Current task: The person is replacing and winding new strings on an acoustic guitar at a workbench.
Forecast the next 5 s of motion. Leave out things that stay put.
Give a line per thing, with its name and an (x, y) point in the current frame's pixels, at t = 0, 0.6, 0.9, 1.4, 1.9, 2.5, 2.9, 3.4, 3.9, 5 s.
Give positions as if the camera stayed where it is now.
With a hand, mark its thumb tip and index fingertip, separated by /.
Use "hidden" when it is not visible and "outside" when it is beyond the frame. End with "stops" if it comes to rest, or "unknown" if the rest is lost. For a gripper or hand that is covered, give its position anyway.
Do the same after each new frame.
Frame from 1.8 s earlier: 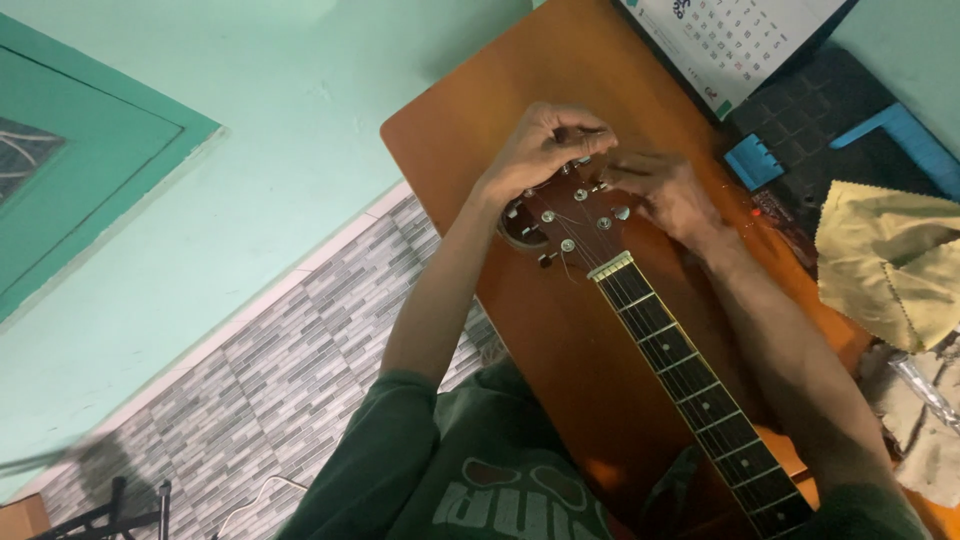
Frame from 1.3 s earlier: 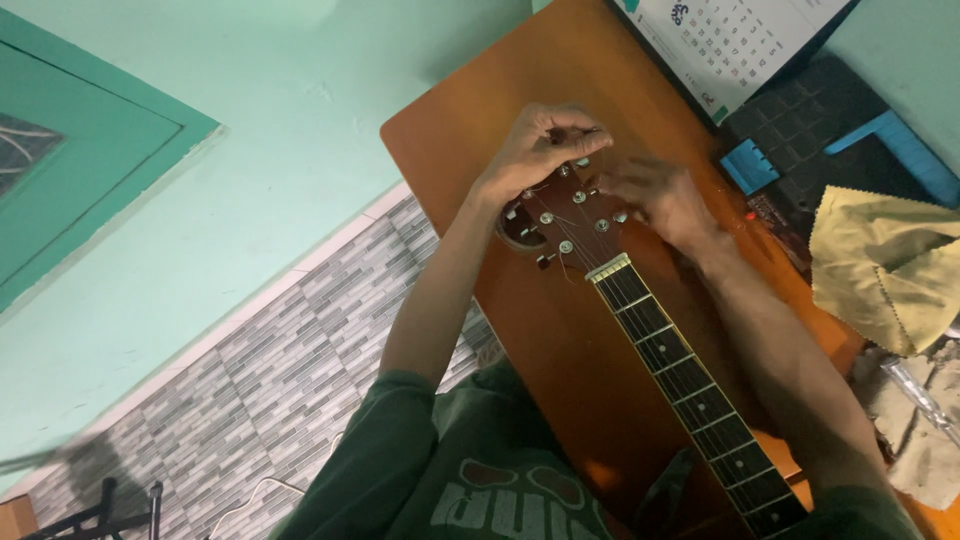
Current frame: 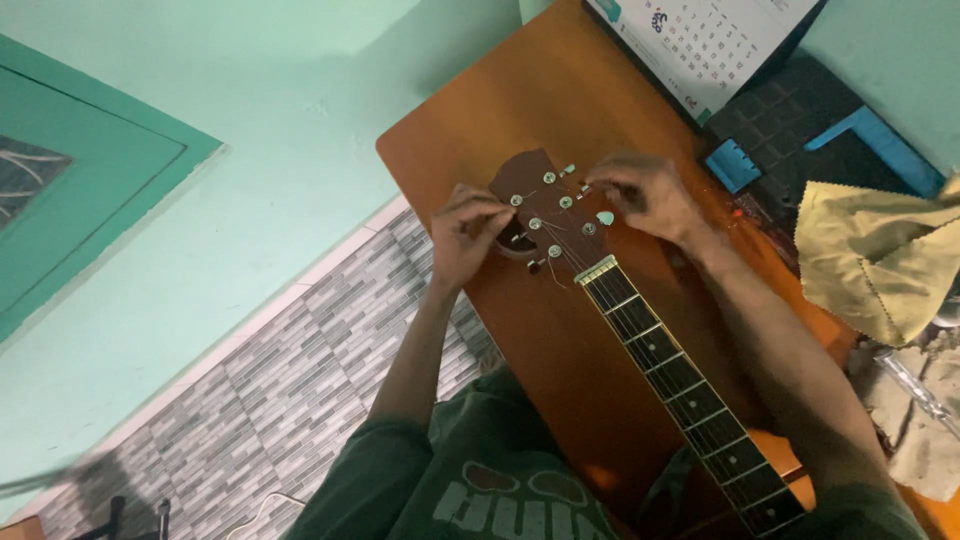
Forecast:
left hand: (514, 214)/(512, 214) (513, 211)/(513, 207) (513, 211)/(511, 208) (509, 209)/(505, 209) (509, 204)/(506, 205) (509, 204)/(506, 205) (507, 204)/(506, 204) (509, 205)/(505, 206) (510, 204)/(506, 206) (549, 172)/(557, 161)
right hand: (609, 192)/(591, 188) (593, 201)/(581, 189) (583, 179)/(585, 208) (597, 169)/(592, 211) (597, 160)/(595, 205) (595, 176)/(589, 208) (593, 196)/(586, 195) (580, 185)/(584, 215) (588, 172)/(587, 213) (562, 179)/(549, 182)

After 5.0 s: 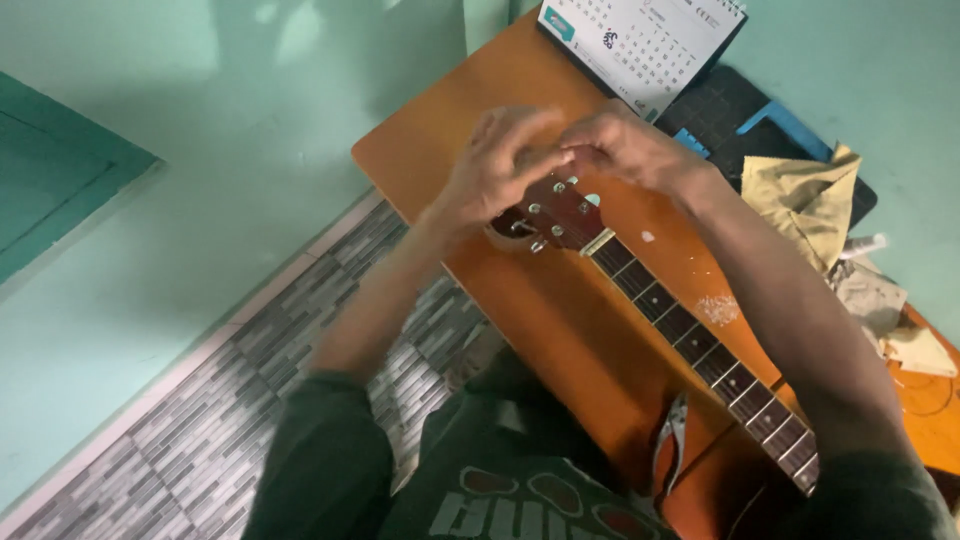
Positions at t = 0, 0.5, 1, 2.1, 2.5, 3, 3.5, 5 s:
left hand: (552, 156)/(560, 145) (557, 179)/(559, 177) (555, 171)/(567, 159) (557, 171)/(563, 179) (533, 161)/(545, 167) (540, 169)/(548, 188) (550, 177)/(555, 184) (522, 183)/(531, 188)
right hand: (561, 162)/(549, 166) (584, 143)/(578, 142) (582, 190)/(582, 195) (542, 192)/(541, 163) (549, 180)/(542, 154) (553, 166)/(533, 157) (558, 173)/(551, 180) (571, 195)/(559, 205)

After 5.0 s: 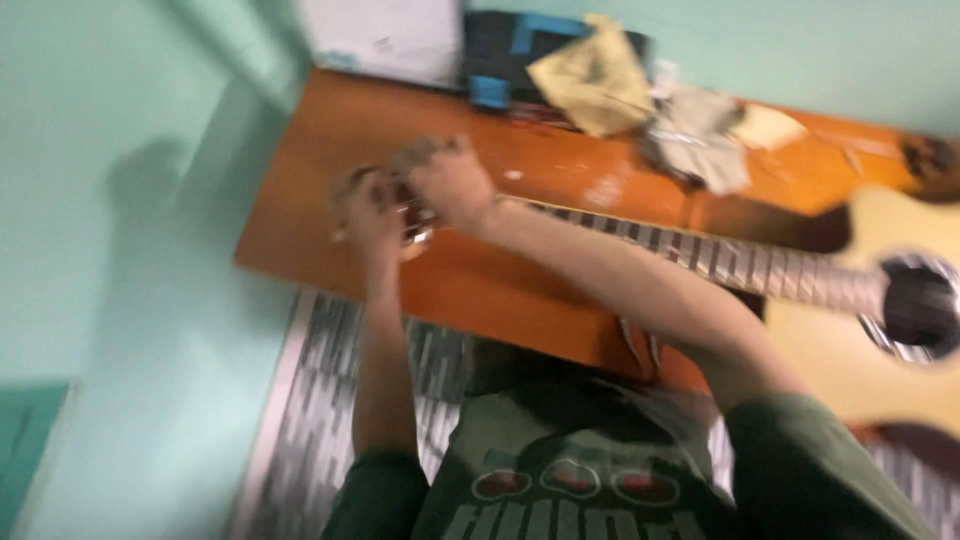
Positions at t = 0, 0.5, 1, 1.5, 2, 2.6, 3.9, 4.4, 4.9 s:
new guitar string with red tag: hidden hidden hidden hidden hidden (617, 145) (648, 173) (629, 165) (642, 170)
left hand: (384, 192)/(393, 191) (391, 165)/(359, 142) (574, 194)/(559, 176) (577, 170)/(573, 169) (524, 169)/(529, 155) (616, 123)/(627, 130) (625, 176)/(626, 161) (551, 125)/(557, 117) (528, 119)/(534, 111)
right hand: (424, 175)/(422, 190) (545, 209)/(542, 211) (719, 257)/(713, 247) (736, 257)/(728, 242) (657, 207)/(650, 195) (660, 148)/(649, 147) (695, 180)/(675, 179) (737, 189)/(711, 187) (789, 263)/(754, 177)

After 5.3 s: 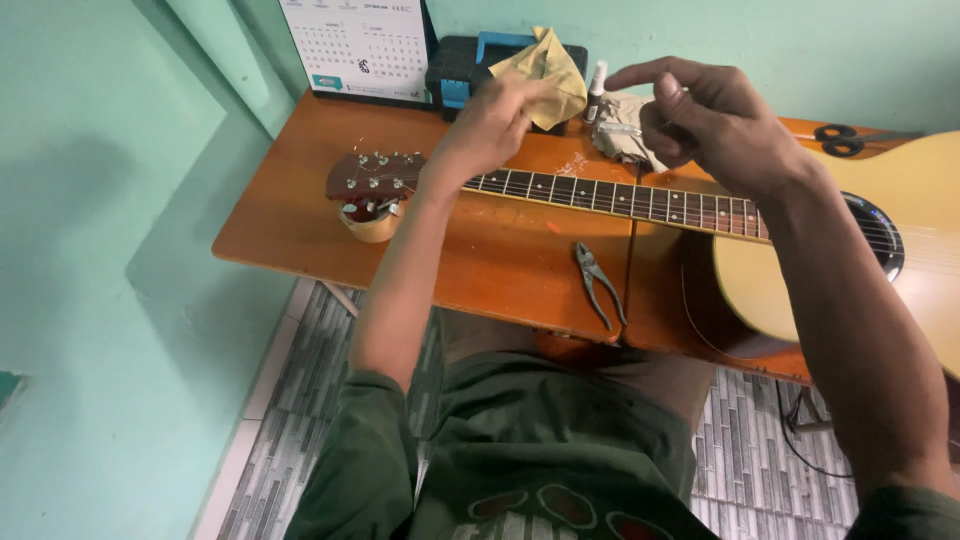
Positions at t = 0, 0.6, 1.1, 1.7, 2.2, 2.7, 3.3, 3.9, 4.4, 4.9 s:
new guitar string with red tag: (607, 94) (618, 97) (592, 64) (558, 115) (561, 71) (616, 92) (622, 130) (636, 125) (641, 127) (644, 123)
left hand: (532, 121)/(562, 99) (613, 107)/(609, 122) (507, 35)/(518, 57) (495, 4)/(503, 16) (305, 4)/(301, 19) (375, 45)/(371, 40) (529, 94)/(519, 59) (648, 136)/(653, 138) (615, 102)/(604, 117) (651, 137)/(651, 133)
right hand: (654, 83)/(611, 92) (623, 42)/(617, 96) (663, 65)/(664, 95) (565, 150)/(566, 187) (705, 90)/(693, 124) (826, 117)/(805, 139) (706, 138)/(692, 154) (640, 134)/(633, 133) (669, 136)/(667, 128) (650, 132)/(647, 130)

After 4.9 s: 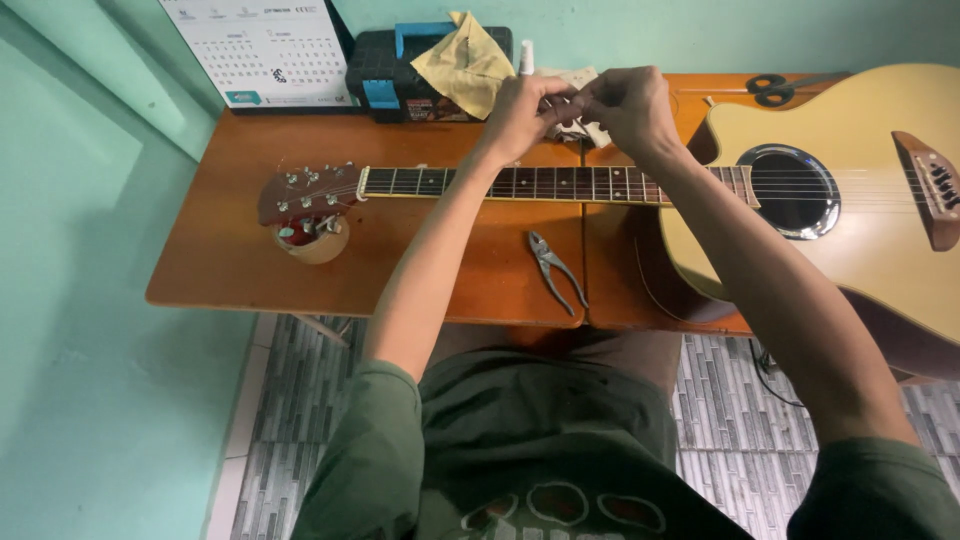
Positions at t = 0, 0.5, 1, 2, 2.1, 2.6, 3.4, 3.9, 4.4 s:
new guitar string with red tag: (574, 98) (572, 115) (599, 143) (589, 140) (589, 141) (564, 97) (549, 73) (628, 84) (695, 138)
left hand: (584, 112)/(583, 107) (550, 122)/(549, 124) (549, 137)/(551, 139) (544, 130)/(547, 134) (543, 131)/(548, 133) (562, 95)/(559, 113) (547, 61)/(546, 61) (679, 3)/(679, 2) (955, 126)/(942, 118)
right hand: (583, 107)/(579, 105) (784, 90)/(732, 136) (661, 155)/(699, 169) (658, 147)/(690, 165) (658, 146)/(689, 165) (559, 106)/(561, 97) (662, 69)/(670, 59) (703, 111)/(715, 111) outside

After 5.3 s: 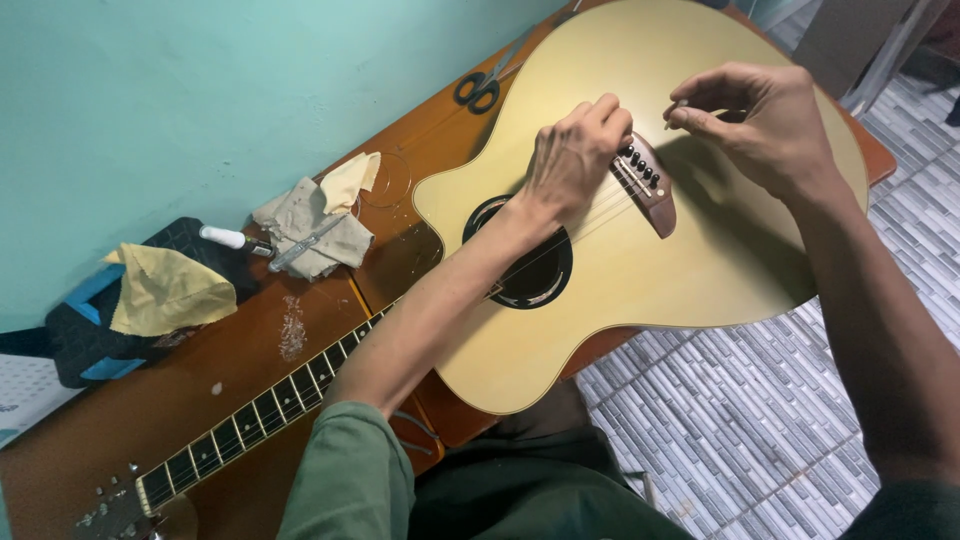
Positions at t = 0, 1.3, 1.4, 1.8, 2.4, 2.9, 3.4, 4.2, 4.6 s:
new guitar string with red tag: (427, 240) (419, 237) (419, 238) (420, 240) (419, 240) (420, 239) (421, 238) (544, 170) (366, 291)
small black bridge pin: (670, 120) (620, 133) (618, 133) (626, 134) (621, 135) (621, 139) (624, 139) (608, 141) hidden
left hand: (632, 126)/(613, 135) (618, 138)/(622, 95) (614, 139)/(623, 96) (619, 139)/(623, 93) (621, 141)/(625, 98) (614, 146)/(628, 95) (583, 123)/(640, 62) (538, 174)/(534, 178) (330, 317)/(337, 333)
right hand: (668, 119)/(672, 101) (622, 141)/(629, 135) (623, 143)/(627, 144) (633, 139)/(641, 125) (627, 138)/(637, 131) (623, 143)/(629, 145) (627, 141)/(642, 130) (627, 147)/(621, 138) (625, 141)/(599, 128)

